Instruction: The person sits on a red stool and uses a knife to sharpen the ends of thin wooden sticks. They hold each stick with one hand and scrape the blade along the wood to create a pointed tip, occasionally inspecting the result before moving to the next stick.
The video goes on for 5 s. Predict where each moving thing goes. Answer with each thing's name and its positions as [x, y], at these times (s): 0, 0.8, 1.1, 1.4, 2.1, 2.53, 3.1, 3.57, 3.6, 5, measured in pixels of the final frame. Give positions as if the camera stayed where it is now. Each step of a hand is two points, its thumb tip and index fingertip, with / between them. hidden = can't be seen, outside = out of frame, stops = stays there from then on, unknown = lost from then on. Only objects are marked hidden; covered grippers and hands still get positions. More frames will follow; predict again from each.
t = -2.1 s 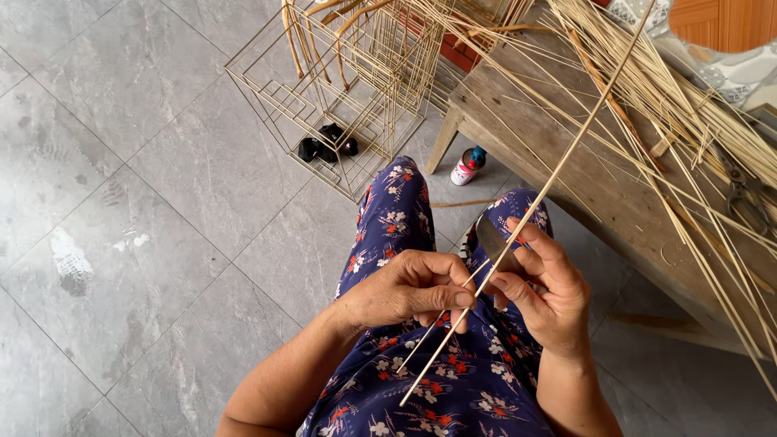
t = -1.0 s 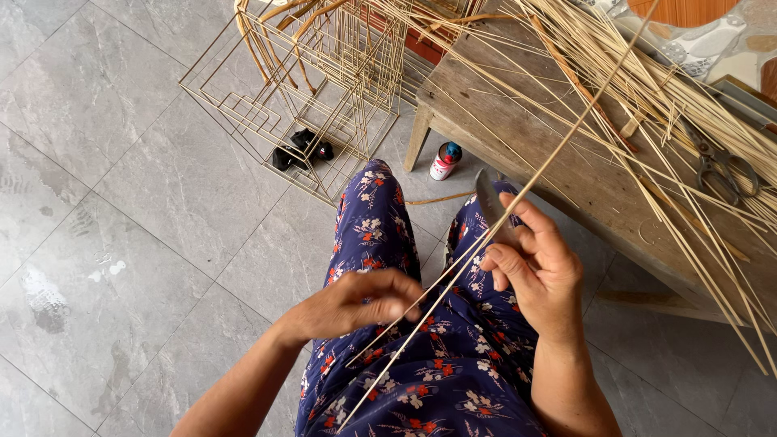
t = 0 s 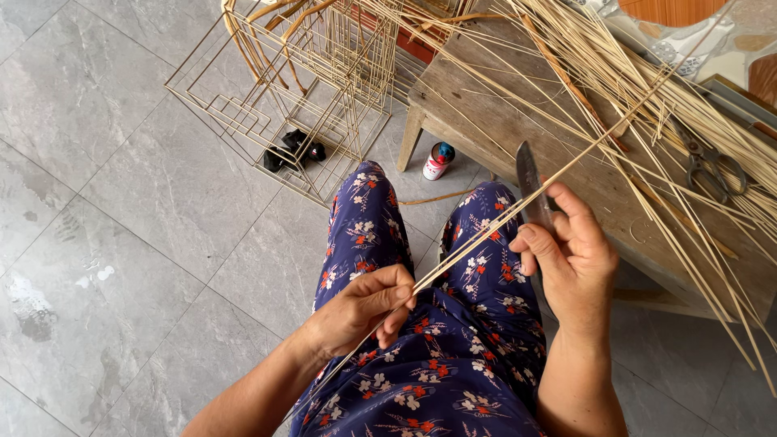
knife with black handle: [538, 209] [511, 213] [546, 207] [555, 204] [531, 207] [562, 200] [523, 210] [567, 208] stops
thin bamboo stick: [524, 203] [516, 198] [526, 204] [543, 198] [538, 190] [549, 198] [524, 201] [560, 204] [561, 204] [556, 215]
left hand: [404, 286]/[407, 303] [472, 231]/[481, 250] [443, 265]/[449, 286] [415, 296]/[419, 318] [464, 238]/[474, 257] [422, 281]/[434, 300] [477, 227]/[489, 241] [450, 262]/[460, 278] [446, 264]/[456, 281] [434, 278]/[445, 293]
right hand: [524, 225]/[546, 180] [504, 236]/[519, 193] [534, 223]/[553, 186] [541, 220]/[562, 181] [519, 225]/[536, 187] [545, 214]/[567, 178] [512, 228]/[525, 185] [552, 216]/[569, 178] [554, 215]/[571, 177] [558, 218]/[576, 176]

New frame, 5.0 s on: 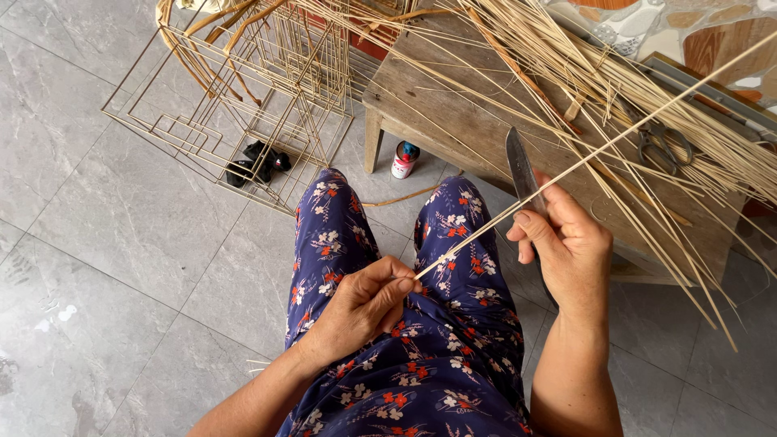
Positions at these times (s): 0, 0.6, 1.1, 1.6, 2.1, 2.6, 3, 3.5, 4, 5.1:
knife with black handle: [529, 197] [550, 205] [528, 207] [573, 200] [517, 226] [603, 234] [657, 253] [473, 237] [495, 250] [555, 189]
thin bamboo stick: [516, 208] [522, 214] [507, 214] [505, 232] [425, 233] [444, 237] [395, 232] [417, 246] [423, 201] [326, 232]
thin bamboo stick: hidden hidden hidden [506, 241] [424, 233] [439, 238] [391, 235] [409, 248] [474, 235] [544, 149]
left hand: [405, 281]/[418, 295] [390, 293]/[401, 307] [439, 265]/[448, 262] [422, 281]/[433, 295] [415, 246]/[427, 250] [383, 269]/[387, 255] [323, 249]/[325, 248] [406, 249]/[410, 252] [373, 239]/[376, 237] [310, 246]/[328, 244]
right hand: [519, 210]/[533, 169] [540, 209]/[550, 171] [518, 221]/[527, 182] [559, 200]/[558, 179] [496, 222]/[479, 204] [616, 187]/[604, 194] [688, 209]/[680, 209] [451, 228]/[442, 224] [477, 236]/[465, 237] [567, 157]/[543, 153]

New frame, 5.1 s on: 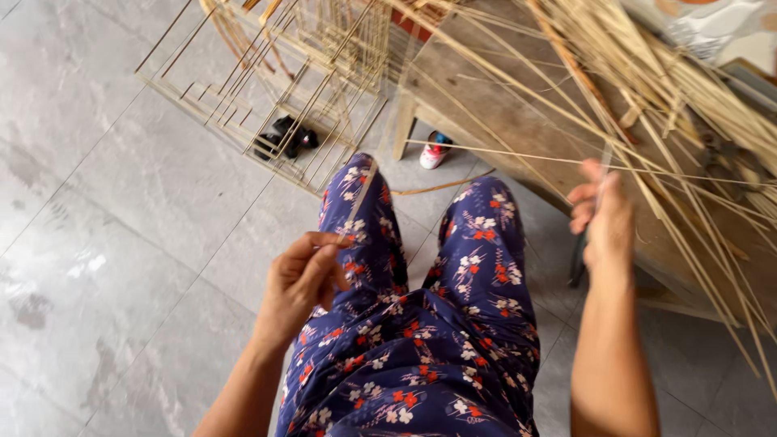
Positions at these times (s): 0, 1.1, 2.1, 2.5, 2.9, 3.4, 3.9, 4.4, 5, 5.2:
knife with black handle: [596, 206] [444, 256] [487, 250] [539, 250] [533, 251] [518, 251] [535, 246] [554, 252] [527, 254] [526, 252]
thin bamboo stick: [346, 233] [419, 260] [450, 257] [505, 242] [500, 246] [492, 254] [484, 263] [479, 266] [488, 261] [474, 267]
thin bamboo stick: [591, 163] [616, 168] stops
left hand: [329, 247]/[347, 246] [387, 277]/[400, 276] [412, 282]/[424, 274] [389, 285]/[400, 284] [391, 294]/[401, 281] [467, 275]/[482, 264] [448, 294]/[461, 279] [459, 289]/[472, 268] [477, 275]/[494, 253] [478, 277]/[493, 254]
right hand: [615, 174]/[588, 165] [442, 265]/[437, 239] [479, 260]/[481, 234] [531, 247]/[531, 229] [523, 250]/[527, 227] [509, 256]/[514, 233] [528, 250]/[532, 229] [545, 245]/[546, 226] [519, 262]/[525, 234] [518, 258]/[526, 233]

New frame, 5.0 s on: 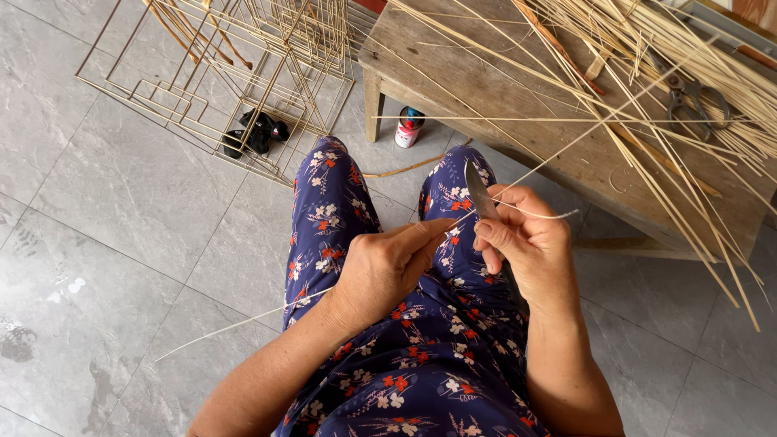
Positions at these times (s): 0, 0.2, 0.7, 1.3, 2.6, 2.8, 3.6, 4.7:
knife with black handle: [487, 214] [486, 213] [525, 204] [492, 216] [484, 219] [492, 214] [572, 202] [547, 207]
thin bamboo stick: [449, 227] [437, 236] [439, 248] [439, 240] [428, 237] [427, 241] [407, 255] [400, 257]
left hand: [440, 243]/[452, 217] [442, 245]/[452, 219] [435, 263]/[447, 235] [430, 261]/[439, 231] [438, 242]/[448, 216] [439, 245]/[451, 219] [411, 269]/[423, 243] [415, 255]/[430, 242]
right hand: [480, 223]/[482, 195] [478, 219]/[483, 194] [515, 197]/[516, 186] [485, 224]/[491, 194] [476, 228]/[481, 199] [485, 221]/[490, 192] [569, 188]/[575, 171] [548, 199]/[558, 148]

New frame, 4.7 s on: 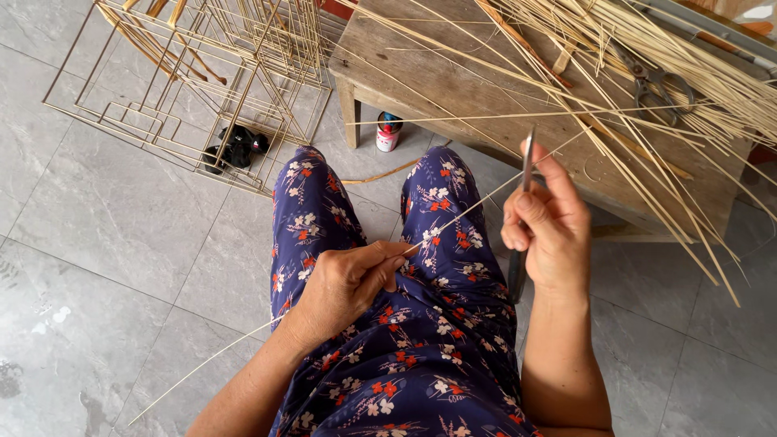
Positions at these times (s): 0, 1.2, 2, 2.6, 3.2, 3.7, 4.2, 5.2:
knife with black handle: [523, 204] [506, 235] [456, 233] [455, 229] [528, 201] [591, 190] [484, 233] [421, 249]
thin bamboo stick: [382, 265] [327, 277] [395, 219] [438, 208] [439, 219] [411, 240] [387, 228] [391, 225]
left hand: [397, 262]/[412, 247] [434, 246]/[439, 230] [381, 232]/[398, 229] [382, 252]/[399, 250] [345, 283]/[362, 283] [307, 294]/[324, 292] [362, 250]/[379, 250] [367, 245]/[383, 250]
right hand: [522, 197]/[529, 146] [487, 226]/[482, 207] [463, 235]/[439, 189] [449, 231]/[444, 200] [527, 186]/[526, 155] [595, 166]/[602, 140] [481, 234]/[471, 186] [415, 250]/[406, 213]

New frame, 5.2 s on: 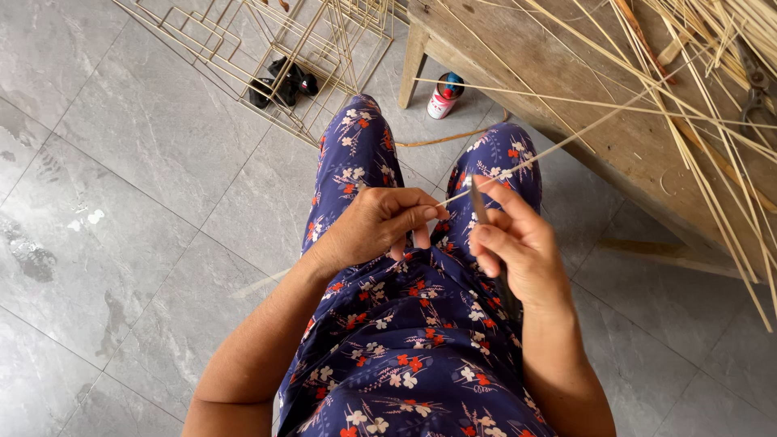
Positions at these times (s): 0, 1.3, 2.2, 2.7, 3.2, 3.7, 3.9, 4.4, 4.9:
knife with black handle: [486, 228] [620, 205] [665, 198] [475, 225] [552, 207] [578, 224] [528, 220] [540, 223] [499, 221]
thin bamboo stick: [461, 195] [524, 195] [495, 190] [496, 196] [513, 192] [511, 185] [513, 191] [479, 194] [493, 188]
left hand: [433, 210]/[445, 219] [397, 232]/[412, 231] [397, 217]/[406, 220] [448, 218]/[454, 209] [417, 229]/[433, 223] [434, 215]/[446, 215] [469, 218]/[476, 206] [424, 217]/[431, 217] [434, 219]/[443, 219]
right hand: [481, 228]/[478, 186] [626, 177]/[629, 160] [669, 178]/[676, 140] [468, 228]/[467, 197] [547, 192]/[544, 179] [583, 197]/[578, 160] [525, 213]/[520, 180] [538, 206]/[533, 170] [490, 210]/[482, 188]

